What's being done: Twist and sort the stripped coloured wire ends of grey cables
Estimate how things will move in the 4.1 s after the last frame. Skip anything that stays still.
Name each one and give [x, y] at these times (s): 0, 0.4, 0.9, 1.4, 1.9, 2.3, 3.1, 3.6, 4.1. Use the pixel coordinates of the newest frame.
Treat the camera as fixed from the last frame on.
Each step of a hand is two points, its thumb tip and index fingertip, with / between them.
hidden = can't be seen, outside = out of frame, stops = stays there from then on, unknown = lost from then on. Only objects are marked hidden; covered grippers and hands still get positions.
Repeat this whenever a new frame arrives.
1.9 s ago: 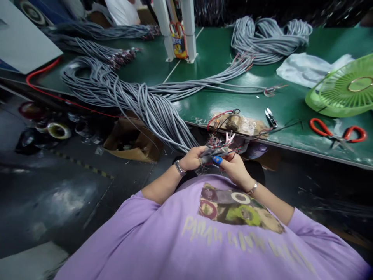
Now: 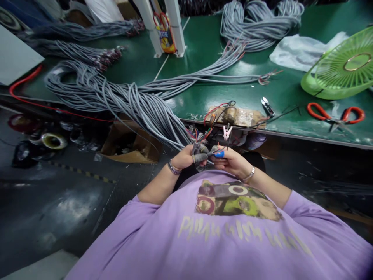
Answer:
bundle of grey cables with stripped coloured ends: [142, 107] [136, 104] [135, 106] [137, 105] [136, 105] [133, 104] [135, 104] stops
left hand: [209, 158]/[206, 157] [190, 138]/[191, 143] [198, 145]/[195, 150] [194, 141]/[195, 146] [197, 147]/[196, 150] [194, 149]/[194, 149] [200, 145]/[199, 147] [201, 149]/[198, 151] [196, 146]/[195, 148]
right hand: [214, 154]/[217, 156] [219, 151]/[220, 151] [206, 142]/[205, 138] [214, 153]/[207, 152] [201, 152]/[200, 138] [201, 150]/[201, 146] [203, 145]/[206, 143] [199, 145]/[207, 146] [207, 146]/[206, 140]

